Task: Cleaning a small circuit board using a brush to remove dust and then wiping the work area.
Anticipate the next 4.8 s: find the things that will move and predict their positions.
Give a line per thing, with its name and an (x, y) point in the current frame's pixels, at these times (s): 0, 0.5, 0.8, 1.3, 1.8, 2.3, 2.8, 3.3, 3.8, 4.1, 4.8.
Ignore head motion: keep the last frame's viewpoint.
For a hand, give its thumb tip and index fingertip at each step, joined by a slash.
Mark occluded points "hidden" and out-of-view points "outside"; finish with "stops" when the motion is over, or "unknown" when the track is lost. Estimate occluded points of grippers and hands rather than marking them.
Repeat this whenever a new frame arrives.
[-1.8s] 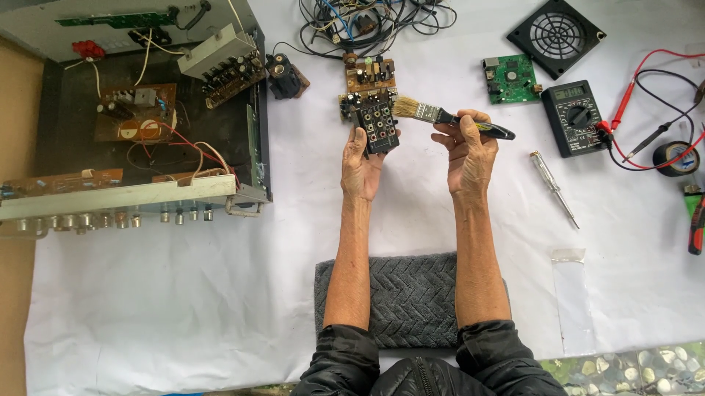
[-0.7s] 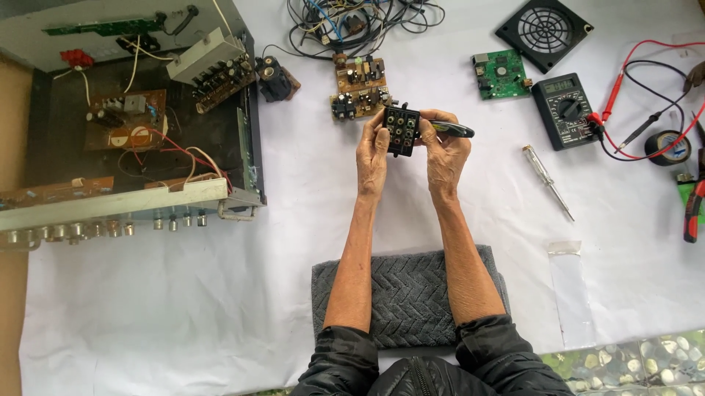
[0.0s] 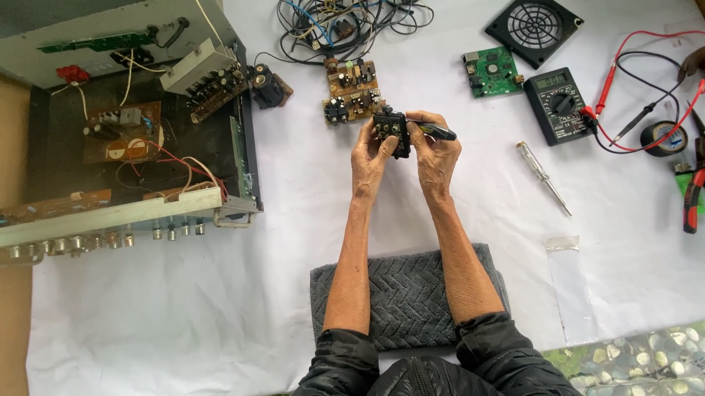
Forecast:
small circuit board with black jack panel: (391, 131) (370, 127) (360, 125) (363, 128) (363, 126) (361, 133) (361, 146) (332, 131) (337, 128) stops
paintbrush with black handle: (422, 128) (432, 116) (439, 116) (438, 117) (429, 119) (452, 120) (454, 119) (469, 115) (540, 136) (590, 155) (560, 146)
left hand: (399, 135)/(383, 110) (363, 130)/(361, 114) (354, 129)/(351, 118) (358, 128)/(349, 120) (359, 128)/(345, 117) (362, 144)/(347, 117) (365, 144)/(349, 126) (319, 140)/(321, 130) (323, 135)/(330, 131) (324, 132)/(331, 126) (326, 132)/(336, 127)
right hand: (410, 121)/(412, 115) (440, 112)/(438, 109) (459, 111)/(452, 111) (454, 112)/(449, 114) (446, 114)/(440, 115) (466, 115)/(459, 116) (463, 113)/(458, 113) (477, 110)/(474, 109) (528, 135)/(530, 131) (572, 148)/(593, 154) (556, 166)/(574, 160)

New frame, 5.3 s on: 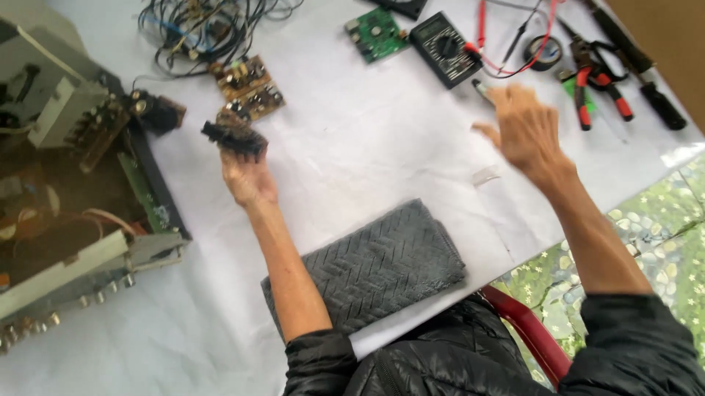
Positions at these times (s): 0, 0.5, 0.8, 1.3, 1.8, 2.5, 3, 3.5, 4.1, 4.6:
small circuit board with black jack panel: (235, 134) (230, 134) (217, 156) (268, 309) (274, 310) (266, 309) (265, 308) (265, 313) (269, 322) (269, 316)
paintbrush with black handle: (488, 96) (509, 123) stops
folded gray quilted cloth: (367, 272) (364, 271) (366, 266) (362, 152) (334, 110) (342, 119) (405, 140) (463, 187) (508, 240) (689, 216)
left hand: (220, 143)/(230, 135) (214, 149)/(219, 134) (203, 181)/(200, 161) (267, 328)/(243, 311) (273, 323)/(252, 310) (267, 328)/(244, 314) (265, 328)/(243, 313) (264, 329)/(244, 312) (273, 314)/(260, 294) (270, 325)/(248, 311)
right hand: (476, 129)/(491, 98) (413, 252)/(430, 218) (420, 242)/(432, 221) (365, 64)/(352, 56) (295, 99)/(299, 55) (330, 100)/(311, 77) (400, 114)/(381, 93) (445, 144)/(442, 143) (513, 236)/(486, 217) (698, 193)/(685, 152)

